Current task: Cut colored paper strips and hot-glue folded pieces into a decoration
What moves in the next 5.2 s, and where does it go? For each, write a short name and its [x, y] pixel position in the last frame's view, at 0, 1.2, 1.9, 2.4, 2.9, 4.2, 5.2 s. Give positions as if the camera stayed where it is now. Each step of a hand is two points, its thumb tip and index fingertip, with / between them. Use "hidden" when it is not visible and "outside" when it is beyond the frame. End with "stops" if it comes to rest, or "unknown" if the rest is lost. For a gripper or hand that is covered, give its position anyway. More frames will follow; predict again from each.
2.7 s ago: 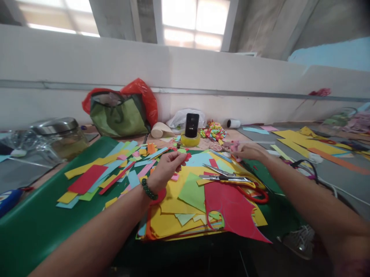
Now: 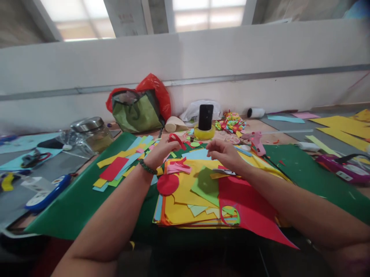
folded red paper loop: [176, 140] [169, 140] [180, 144] [192, 149] [196, 155] stops
left hand: [182, 147]/[180, 149] [171, 145]/[171, 146] [178, 150]/[179, 151] [186, 150]/[187, 151] unknown
right hand: [210, 155]/[207, 151] [180, 166]/[182, 167] [196, 148]/[197, 150] [202, 145]/[201, 146] [200, 149]/[201, 149] [193, 144]/[197, 150] [186, 137]/[191, 133]

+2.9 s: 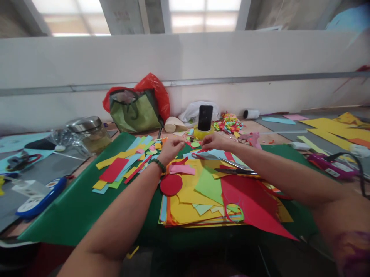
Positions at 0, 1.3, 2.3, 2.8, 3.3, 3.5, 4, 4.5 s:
light blue paper strip: hidden hidden [182, 141] [188, 149] [184, 144] [177, 137] [174, 133] [196, 155]
yellow paper strip with notched end: hidden hidden [187, 143] [197, 157] [199, 174] [198, 169] [193, 156] [196, 161]
right hand: [202, 149]/[202, 150] [195, 145]/[199, 150] [189, 137]/[194, 134] [200, 147]/[201, 143] [204, 160]/[208, 158] [202, 157]/[207, 156] [199, 144]/[202, 145] [200, 149]/[202, 150]

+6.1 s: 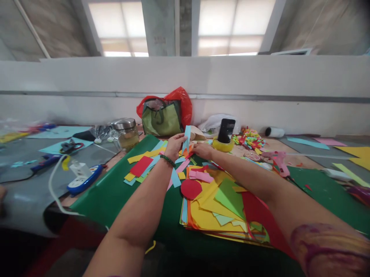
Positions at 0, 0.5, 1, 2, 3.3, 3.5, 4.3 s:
light blue paper strip: [187, 138] [188, 138] [216, 157] [224, 166] [220, 172] [222, 171] [222, 168]
long red paper strip: [191, 154] [206, 140] [219, 160] [224, 162] [222, 168] [224, 167] [224, 164]
left hand: [191, 137]/[187, 136] [190, 136]/[187, 137] [219, 159]/[217, 157] [231, 164]/[225, 162] [228, 166]/[224, 165] [228, 165]/[225, 166] [225, 163]/[224, 166]
right hand: [195, 153]/[193, 154] [214, 143]/[214, 147] [233, 154]/[223, 153] [229, 153]/[229, 147] [229, 157]/[228, 150] [230, 156]/[229, 150] [231, 153]/[232, 152]

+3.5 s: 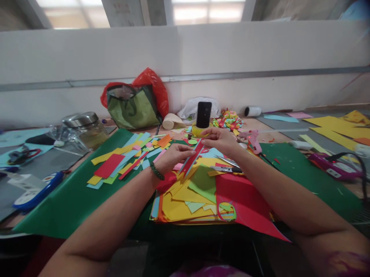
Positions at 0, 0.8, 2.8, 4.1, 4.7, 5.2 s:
pink hot glue gun: [253, 138] [253, 138] [270, 120] [220, 151] stops
light blue paper strip: [193, 160] [193, 157] [203, 162] [200, 164] stops
long red paper strip: [193, 156] [193, 153] [206, 168] stops
left hand: [199, 153]/[196, 154] [196, 151]/[195, 154] [194, 169]/[192, 176] [195, 173]/[191, 177] stops
right hand: [200, 143]/[200, 136] [201, 140]/[203, 138] [253, 128]/[258, 133] [213, 158]/[227, 165] stops

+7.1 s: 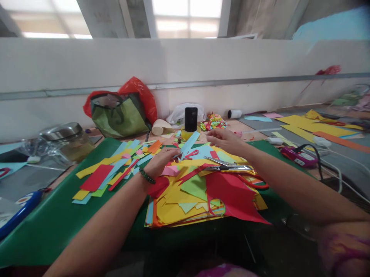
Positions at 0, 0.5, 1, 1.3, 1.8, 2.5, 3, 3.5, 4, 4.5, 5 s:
light blue paper strip: [189, 145] [186, 147] [180, 144] [185, 150] [188, 159] [188, 161] [190, 155] [190, 155] [188, 162] [190, 164] [191, 157]
long red paper strip: [194, 173] [194, 173] [188, 169] [188, 164] [190, 158] [189, 159] [190, 159] [192, 156] [189, 160] [191, 160] [194, 154]
left hand: [182, 152]/[179, 159] [183, 153]/[185, 159] [177, 150]/[180, 157] [180, 155]/[181, 161] [186, 161]/[188, 170] [187, 161]/[188, 172] [186, 161]/[188, 172] [192, 161]/[191, 167] [189, 161]/[192, 169] [190, 162]/[193, 171] [193, 159]/[195, 168]
right hand: [206, 138]/[208, 140] [200, 139]/[198, 138] [203, 165]/[204, 166] [202, 156]/[203, 157] [200, 149]/[200, 151] [200, 152]/[201, 152] [200, 151]/[199, 144] [195, 143]/[196, 142] [194, 155]/[194, 144] [193, 155]/[194, 146] [193, 153]/[193, 143]

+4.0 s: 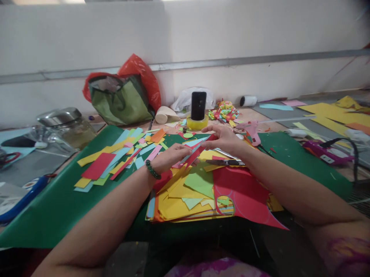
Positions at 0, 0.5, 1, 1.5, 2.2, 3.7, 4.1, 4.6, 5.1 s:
light blue paper strip: [193, 153] [195, 156] [197, 149] [199, 157] [199, 158] stops
long red paper strip: [195, 154] [196, 154] [201, 146] [202, 147] [203, 148] [204, 151] stops
left hand: [194, 153]/[197, 161] [195, 154]/[198, 164] [199, 150]/[201, 160] [198, 153]/[198, 163] [198, 154]/[196, 163] [198, 155]/[198, 165] [198, 157]/[195, 167] [198, 158]/[194, 168] [196, 158]/[192, 168]
right hand: [199, 146]/[200, 134] [199, 146]/[200, 136] [199, 144]/[199, 133] [196, 146]/[198, 138] [197, 145]/[199, 131] [207, 130]/[212, 133] [206, 130]/[212, 135] stops

